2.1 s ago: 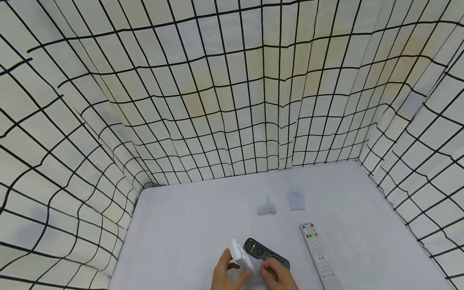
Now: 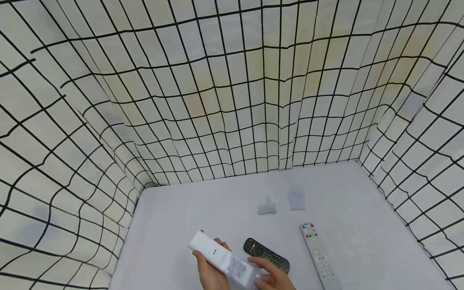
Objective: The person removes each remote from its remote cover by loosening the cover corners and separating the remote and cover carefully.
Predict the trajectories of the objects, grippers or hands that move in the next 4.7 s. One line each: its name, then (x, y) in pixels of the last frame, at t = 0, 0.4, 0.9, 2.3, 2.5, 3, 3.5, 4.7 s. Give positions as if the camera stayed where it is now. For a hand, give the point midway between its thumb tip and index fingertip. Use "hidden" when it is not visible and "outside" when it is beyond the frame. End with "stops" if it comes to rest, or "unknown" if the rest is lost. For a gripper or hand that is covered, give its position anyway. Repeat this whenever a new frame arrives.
white remote control: (223, 259) (220, 264) (221, 269) (225, 270) (226, 268) (234, 266) (248, 263) (272, 270)
translucent plastic remote cover: (245, 274) (238, 281) (238, 282) (241, 284) (245, 280) (248, 273) (269, 257) (280, 251)
right hand: (242, 268) (237, 278) (237, 288) outside (240, 284) (239, 281) (263, 247) (273, 233)

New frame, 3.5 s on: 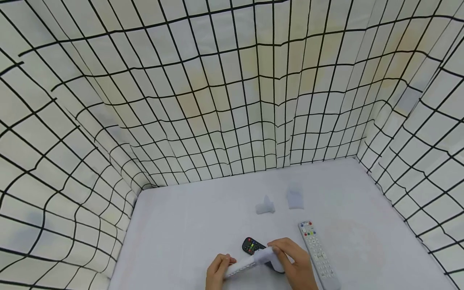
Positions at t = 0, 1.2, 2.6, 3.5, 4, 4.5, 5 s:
white remote control: (246, 263) (270, 269) (270, 264) (279, 264) (285, 264) (284, 264) (276, 257)
translucent plastic remote cover: (267, 256) (279, 250) (272, 237) (284, 236) (289, 235) (289, 232) (282, 228)
right hand: (261, 247) (271, 232) (268, 230) (280, 226) (286, 221) (285, 224) (281, 224)

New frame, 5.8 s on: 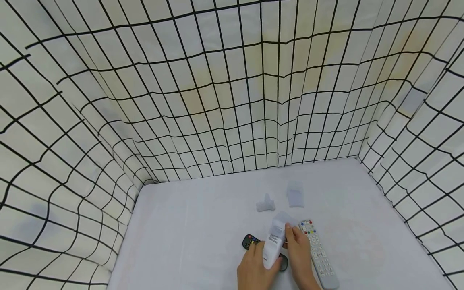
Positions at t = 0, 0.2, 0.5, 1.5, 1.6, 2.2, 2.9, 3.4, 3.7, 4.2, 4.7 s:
white remote control: (273, 246) (276, 245) (278, 245) (270, 250) (268, 249) (268, 257) (274, 258) (278, 259) (281, 261) stops
left hand: (264, 249) (265, 251) (267, 253) (264, 252) (262, 250) (263, 251) (267, 256) (270, 257) stops
right hand: (275, 226) (278, 225) (280, 225) (277, 220) (275, 219) (268, 223) (276, 221) (277, 218) (279, 215) stops

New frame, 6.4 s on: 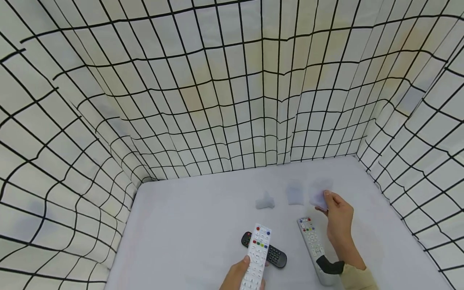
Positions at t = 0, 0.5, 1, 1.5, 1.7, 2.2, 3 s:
white remote control: hidden (228, 250) (221, 256) (221, 255) (221, 243) stops
translucent plastic remote cover: (320, 194) (304, 200) (280, 197) (271, 194) (269, 195) (261, 199) (248, 199)
right hand: (315, 190) (296, 197) (276, 193) (266, 192) (264, 191) (256, 195) (244, 195)

